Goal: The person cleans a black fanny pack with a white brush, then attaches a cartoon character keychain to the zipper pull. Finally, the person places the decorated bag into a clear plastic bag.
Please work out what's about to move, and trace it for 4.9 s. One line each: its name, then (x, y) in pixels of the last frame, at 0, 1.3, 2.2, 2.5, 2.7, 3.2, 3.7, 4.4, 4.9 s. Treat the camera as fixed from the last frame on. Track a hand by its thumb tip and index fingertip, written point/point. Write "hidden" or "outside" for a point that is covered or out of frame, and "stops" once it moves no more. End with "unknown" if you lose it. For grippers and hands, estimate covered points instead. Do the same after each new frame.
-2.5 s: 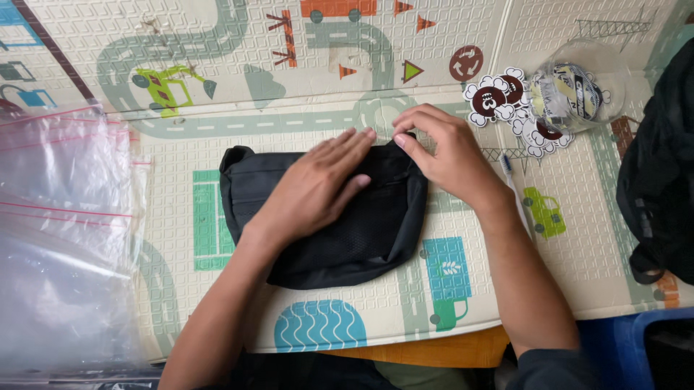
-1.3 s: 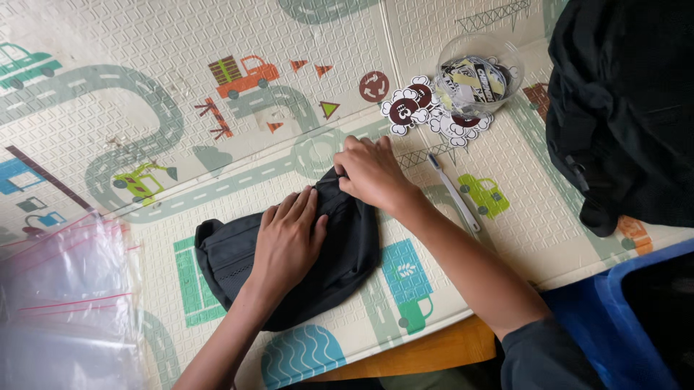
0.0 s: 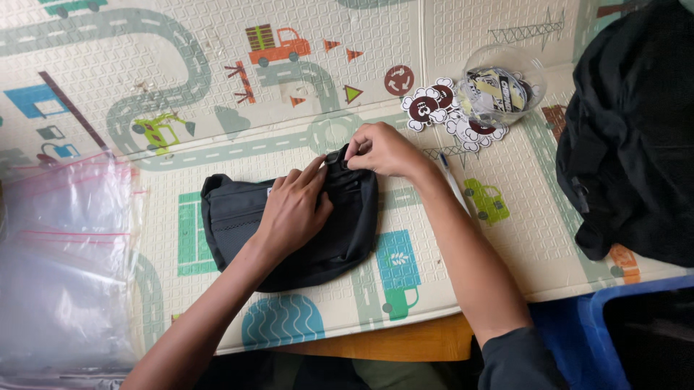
black fanny pack: (293, 225) (307, 201) (290, 199) stops
left hand: (326, 194)/(329, 164) (356, 136)/(347, 137) (350, 135)/(356, 128) stops
right hand: (352, 161)/(348, 156) (349, 126)/(352, 130) (502, 99)/(490, 94) (473, 97)/(464, 90) (464, 101)/(457, 93) (469, 106)/(466, 103) (495, 78)/(492, 77) (464, 108)/(461, 104) (483, 75)/(480, 70)

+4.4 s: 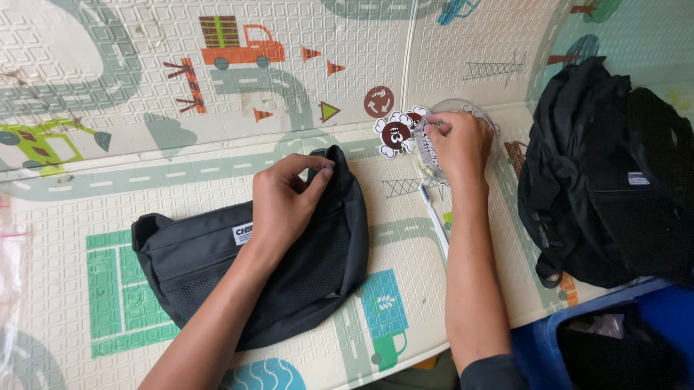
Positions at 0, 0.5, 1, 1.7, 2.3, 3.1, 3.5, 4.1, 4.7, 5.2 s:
small metal safety pin: hidden hidden (466, 91) (330, 172) (324, 173) (323, 172) (325, 167) (344, 161) (328, 168) (333, 168)
left hand: (325, 172)/(329, 164) (325, 172)/(329, 165) (326, 169)/(331, 165) (322, 168)/(326, 161) (322, 168)/(324, 158) (318, 177)/(321, 159) (299, 164)/(284, 136) (322, 164)/(316, 144) (298, 169)/(308, 148) (323, 171)/(318, 138)
right hand: (431, 132)/(429, 128) (460, 107)/(458, 102) (513, 95)/(511, 93) (339, 169)/(327, 123) (334, 169)/(324, 123) (327, 170)/(324, 128) (333, 167)/(328, 137) (331, 167)/(322, 159) (335, 169)/(329, 150) (330, 165)/(322, 160)

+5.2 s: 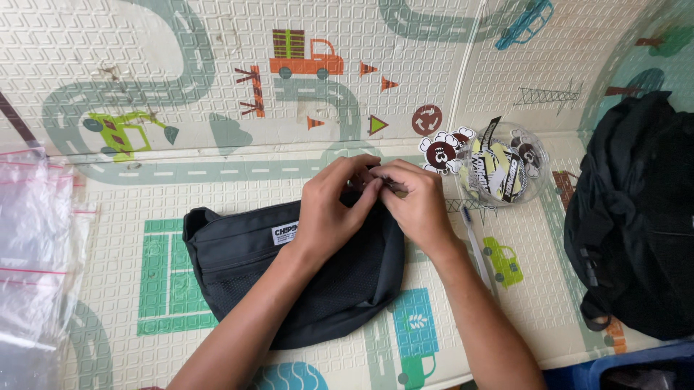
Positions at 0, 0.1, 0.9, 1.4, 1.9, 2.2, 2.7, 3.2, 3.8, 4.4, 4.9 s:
cartoon skull-and-crossbones tag: (440, 154) (440, 154) (448, 156) (439, 152) (422, 144) (428, 139) (411, 176) (402, 204) (396, 197) stops
small metal safety pin: (380, 180) (386, 180) (394, 177) (377, 172) (376, 167) (374, 167) (374, 175) stops
left hand: (370, 182)/(370, 150) (368, 185)/(371, 154) (382, 183)/(382, 181) (380, 180)/(376, 181) (376, 177)/(372, 178) (374, 175)/(373, 172) (375, 177)/(372, 171) (376, 179)/(373, 173) (374, 181)/(373, 176) (377, 180)/(381, 169) (371, 180)/(376, 171)
right hand: (376, 177)/(369, 172) (381, 176)/(375, 167) (443, 163)/(460, 145) (434, 161)/(452, 129) (424, 154)/(452, 121) (423, 152)/(446, 128) (422, 166)/(419, 147) (401, 179)/(399, 162) (399, 173)/(399, 160) (393, 170)/(394, 156) (386, 174)/(384, 165)

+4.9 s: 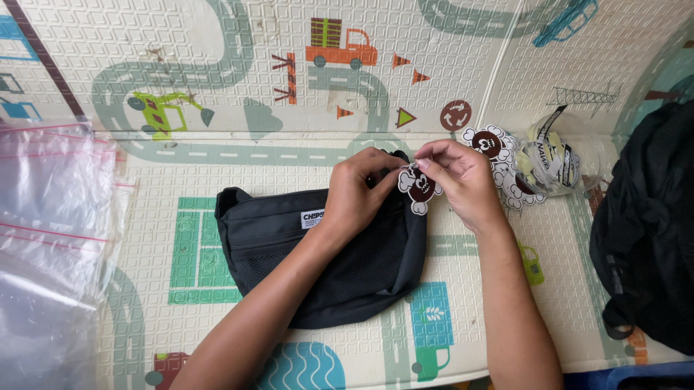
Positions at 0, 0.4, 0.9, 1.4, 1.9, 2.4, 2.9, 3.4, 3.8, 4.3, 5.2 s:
cartoon skull-and-crossbones tag: (421, 185) (419, 183) (415, 187) (414, 190) (413, 190) (413, 192) (412, 190) (411, 193) (408, 191) (409, 196) (413, 204)
left hand: (402, 170)/(407, 161) (399, 169)/(403, 161) (396, 160)/(402, 150) (405, 172)/(410, 163) (403, 172)/(406, 171) (403, 174)/(406, 172) (401, 172)/(403, 169) (401, 169)/(404, 171) (395, 163)/(397, 173) (403, 172)/(399, 149) (400, 172)/(400, 175)
right hand: (416, 165)/(415, 157) (410, 170)/(411, 156) (408, 163)/(413, 161) (406, 160)/(414, 162) (417, 155)/(426, 123) (417, 157)/(413, 154) (427, 149)/(427, 139) (408, 165)/(402, 163) (404, 167)/(404, 167) (406, 164)/(409, 164) (406, 162)/(409, 167)

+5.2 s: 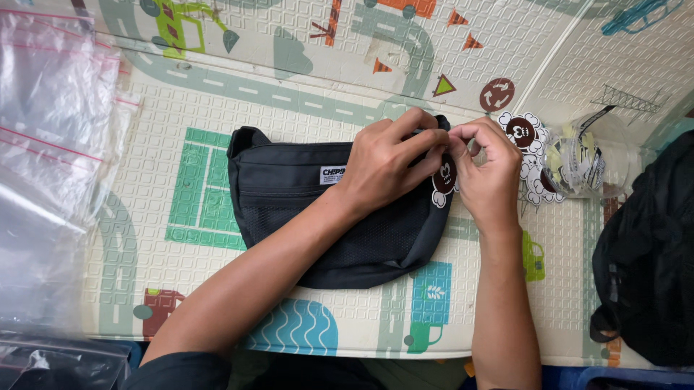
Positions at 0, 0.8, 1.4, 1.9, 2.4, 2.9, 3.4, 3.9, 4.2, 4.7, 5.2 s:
cartoon skull-and-crossbones tag: (444, 177) (431, 160) (440, 159) (438, 158) (435, 163) (436, 165) (435, 165) (440, 158) (442, 153) (444, 155) (447, 141)
left hand: (439, 139)/(439, 143) (429, 123)/(431, 120) (426, 136)/(439, 128) (428, 139)/(436, 134) (421, 137)/(426, 137) (425, 143)/(427, 137) (421, 138)/(420, 141) (419, 135)/(422, 131) (419, 135)/(419, 127) (422, 138)/(421, 132) (418, 149)/(424, 142)
right hand: (446, 129)/(447, 136) (442, 127)/(440, 135) (437, 130)/(439, 132) (438, 132)/(437, 132) (437, 137)/(436, 136) (438, 135)/(439, 136) (431, 136)/(434, 137) (423, 130)/(431, 134) (429, 128)/(431, 131) (427, 135)/(430, 133) (447, 129)/(446, 125)

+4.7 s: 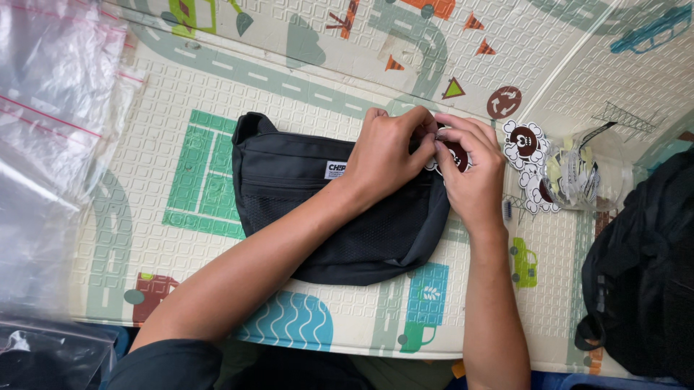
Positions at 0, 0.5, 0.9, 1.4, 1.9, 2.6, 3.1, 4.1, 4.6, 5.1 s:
black fanny pack: (342, 202) (339, 202) (337, 202) (343, 195) (349, 199) (356, 199) (348, 181) (333, 179) (341, 178) (342, 177)
cartoon skull-and-crossbones tag: (453, 158) (456, 145) (449, 168) (419, 182) (428, 194) (428, 194) (435, 143) (413, 131) stops
white toothbrush: hidden hidden hidden hidden hidden hidden (516, 261) (482, 240) (449, 242) (432, 246)
small metal safety pin: (441, 137) (441, 145) (442, 151) (434, 152) (435, 171) (435, 171) hidden hidden hidden hidden
left hand: (431, 140)/(430, 134) (426, 151)/(433, 145) (395, 153)/(391, 146) (418, 145)/(415, 140) (427, 150)/(421, 141) (413, 148)/(396, 136) (391, 123)/(387, 104) (397, 220)/(416, 222) (394, 220)/(412, 211) (397, 229)/(425, 215)
right hand: (436, 138)/(440, 136) (456, 133)/(455, 130) (466, 153)/(467, 132) (434, 154)/(459, 132) (438, 148)/(438, 155) (435, 137)/(426, 137) (547, 167)/(544, 165) (481, 239)/(475, 240) (440, 238)/(438, 239) (447, 254)/(443, 256)

